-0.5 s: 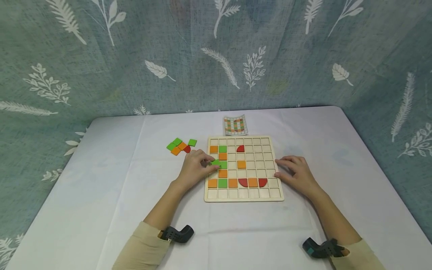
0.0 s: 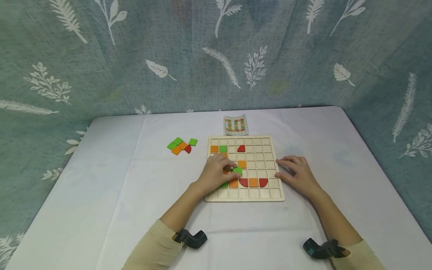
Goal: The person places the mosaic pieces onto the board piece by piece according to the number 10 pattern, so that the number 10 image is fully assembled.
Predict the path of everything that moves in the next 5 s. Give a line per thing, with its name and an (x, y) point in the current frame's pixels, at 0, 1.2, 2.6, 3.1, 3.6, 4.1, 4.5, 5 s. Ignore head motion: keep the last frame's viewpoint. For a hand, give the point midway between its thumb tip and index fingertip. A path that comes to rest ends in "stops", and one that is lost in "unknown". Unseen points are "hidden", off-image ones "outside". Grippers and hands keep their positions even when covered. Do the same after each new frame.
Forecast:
orange square tile: (176, 151) (176, 151) (176, 151) (176, 151) (176, 151) (177, 150) (179, 153) (191, 149)
left hand: (230, 172) (234, 174) (219, 159) (198, 152) (178, 148) (170, 151) (170, 154) (184, 151)

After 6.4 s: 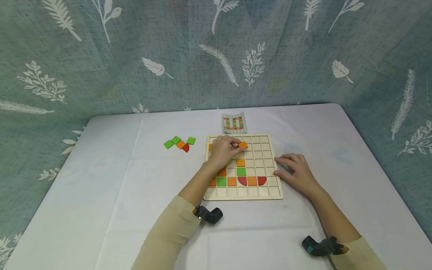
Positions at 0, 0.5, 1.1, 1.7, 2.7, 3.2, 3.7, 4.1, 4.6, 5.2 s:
red quarter-circle tile: (186, 148) (186, 148) (186, 148) (186, 148) (186, 148) (189, 150) (196, 150) (198, 150) (207, 143) (228, 143)
left hand: (235, 146) (240, 146) (238, 145) (211, 142) (181, 147) (181, 150) (187, 151) (188, 150) (197, 145) (219, 144)

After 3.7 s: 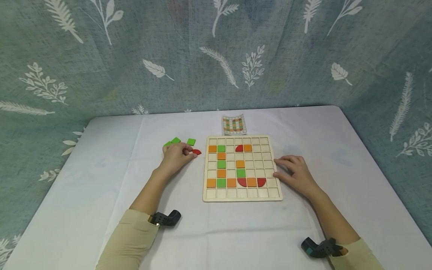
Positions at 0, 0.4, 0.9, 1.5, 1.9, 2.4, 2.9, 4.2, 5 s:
red quarter-circle tile: (196, 151) (198, 151) (207, 145) (228, 145) (243, 146) (258, 147) stops
left hand: (187, 153) (188, 151) (197, 146) (219, 145) (235, 147) (249, 148) (248, 147) (221, 142) (178, 144)

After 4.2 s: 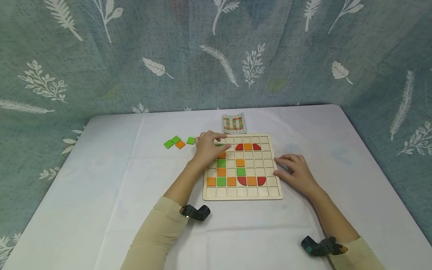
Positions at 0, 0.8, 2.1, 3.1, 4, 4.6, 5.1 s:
orange square tile: (180, 144) (180, 144) (188, 150) (216, 147) (261, 159) (259, 163) (259, 162)
left hand: (221, 141) (178, 143) (182, 150) (211, 148) (254, 158) (252, 162) (242, 158)

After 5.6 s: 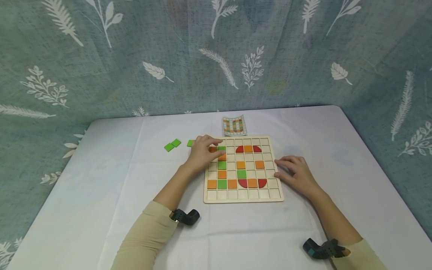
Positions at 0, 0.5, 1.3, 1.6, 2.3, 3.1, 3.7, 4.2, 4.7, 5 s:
green square tile: (169, 147) (169, 147) (170, 147) (172, 151) (192, 153) (229, 153) (239, 155) stops
left hand: (216, 147) (185, 141) (162, 148) (164, 152) (184, 154) (221, 154) (231, 156) (232, 155) (219, 148) (206, 147)

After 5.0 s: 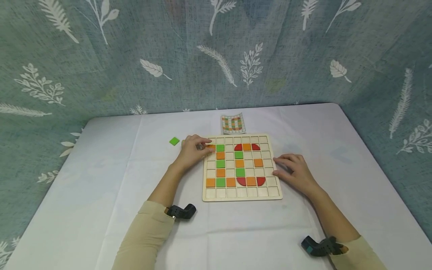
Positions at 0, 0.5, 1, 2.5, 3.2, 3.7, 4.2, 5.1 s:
green square tile: (190, 142) (190, 142) (192, 145) (229, 155) (257, 166) (260, 172) stops
left hand: (204, 145) (183, 140) (185, 145) (222, 156) (249, 167) (253, 171) (248, 167) (203, 149)

